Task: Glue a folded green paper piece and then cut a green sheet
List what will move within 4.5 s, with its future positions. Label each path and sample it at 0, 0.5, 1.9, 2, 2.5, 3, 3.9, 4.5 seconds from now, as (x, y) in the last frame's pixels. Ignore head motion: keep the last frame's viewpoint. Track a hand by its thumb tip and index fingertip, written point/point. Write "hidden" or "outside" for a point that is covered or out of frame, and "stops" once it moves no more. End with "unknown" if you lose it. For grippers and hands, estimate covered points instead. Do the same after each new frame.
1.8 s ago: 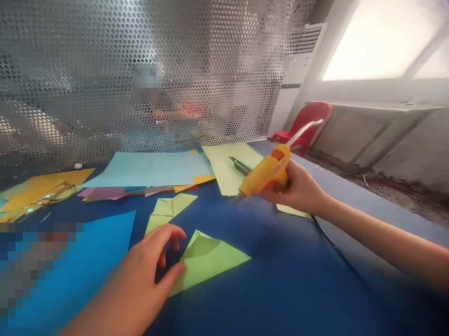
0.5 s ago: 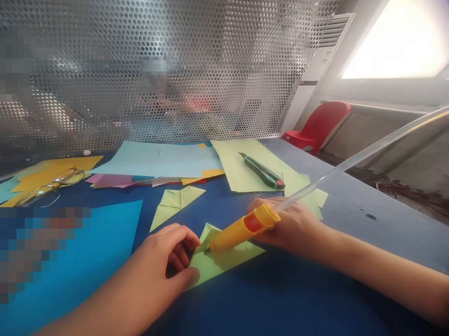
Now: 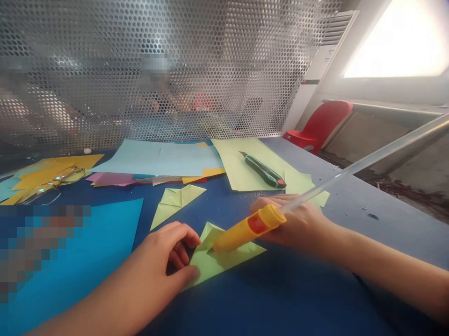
yellow hot glue gun: (253, 227) (264, 231) (248, 233) (249, 232) (261, 231) (259, 235) (264, 229) (261, 223)
right hand: (244, 228)/(243, 217) (256, 223)/(255, 218) (247, 220)/(254, 227) (246, 217)/(254, 226) (257, 216)/(264, 223) (257, 220)/(264, 226) (258, 217)/(265, 218) (258, 216)/(261, 217)

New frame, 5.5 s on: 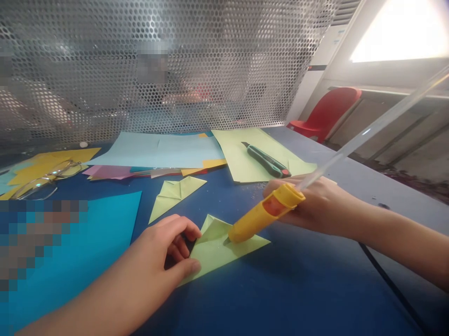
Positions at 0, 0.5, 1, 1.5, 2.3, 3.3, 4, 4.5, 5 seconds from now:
yellow hot glue gun: (267, 212) (271, 211) (271, 218) (277, 224) (278, 229) (277, 225) (276, 229) (270, 213) (270, 222)
left hand: (201, 258)/(197, 247) (198, 257)/(196, 245) (201, 258)/(198, 245) (202, 256)/(198, 245) (201, 255)/(197, 244) (200, 256)/(196, 245) (202, 254)/(198, 245) (202, 256)/(198, 246) (212, 247)/(199, 235)
right hand: (268, 207)/(266, 202) (266, 206)/(269, 208) (266, 206)/(272, 207) (270, 207)/(270, 208) (270, 207)/(277, 215) (270, 209)/(276, 213) (268, 212)/(276, 216) (266, 198)/(270, 204) (266, 206)/(267, 210)

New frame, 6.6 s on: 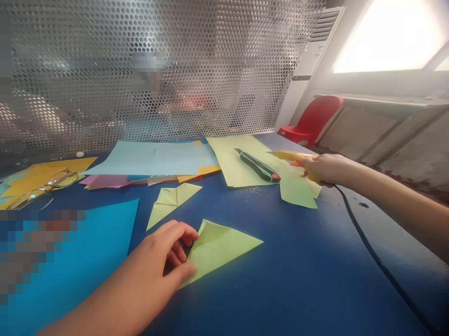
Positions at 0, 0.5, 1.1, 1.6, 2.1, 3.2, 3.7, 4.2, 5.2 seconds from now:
folded green paper triangle: (216, 248) (216, 248) (218, 249) (218, 249) (224, 251) (216, 242) (215, 238) (218, 236) (226, 247)
left hand: (194, 262)/(195, 250) (194, 261)/(195, 251) (196, 262)/(196, 251) (196, 262)/(196, 253) (193, 259)/(204, 249) unknown

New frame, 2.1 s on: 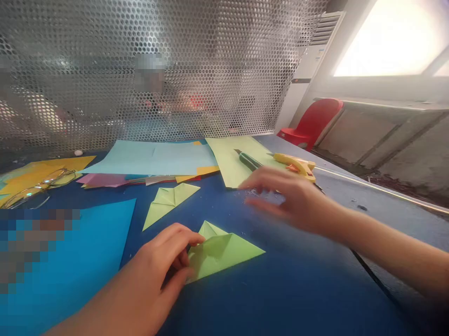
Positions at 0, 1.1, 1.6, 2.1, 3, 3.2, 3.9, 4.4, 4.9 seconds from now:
folded green paper triangle: (220, 252) (210, 243) (210, 238) (213, 237) (221, 248) (222, 249) (203, 250) (165, 187) (171, 191)
large light green paper sheet: (239, 161) (239, 161) (239, 161) (239, 161) (238, 156) (239, 153) (245, 149) (249, 149) (245, 144)
right hand: (243, 198)/(239, 189) (228, 248)/(237, 262) (234, 254)/(216, 254) (241, 246)/(215, 256) (245, 186)/(244, 176) (246, 183)/(247, 175) (261, 161)/(263, 160) (270, 151)/(271, 150) (264, 159)/(264, 156)

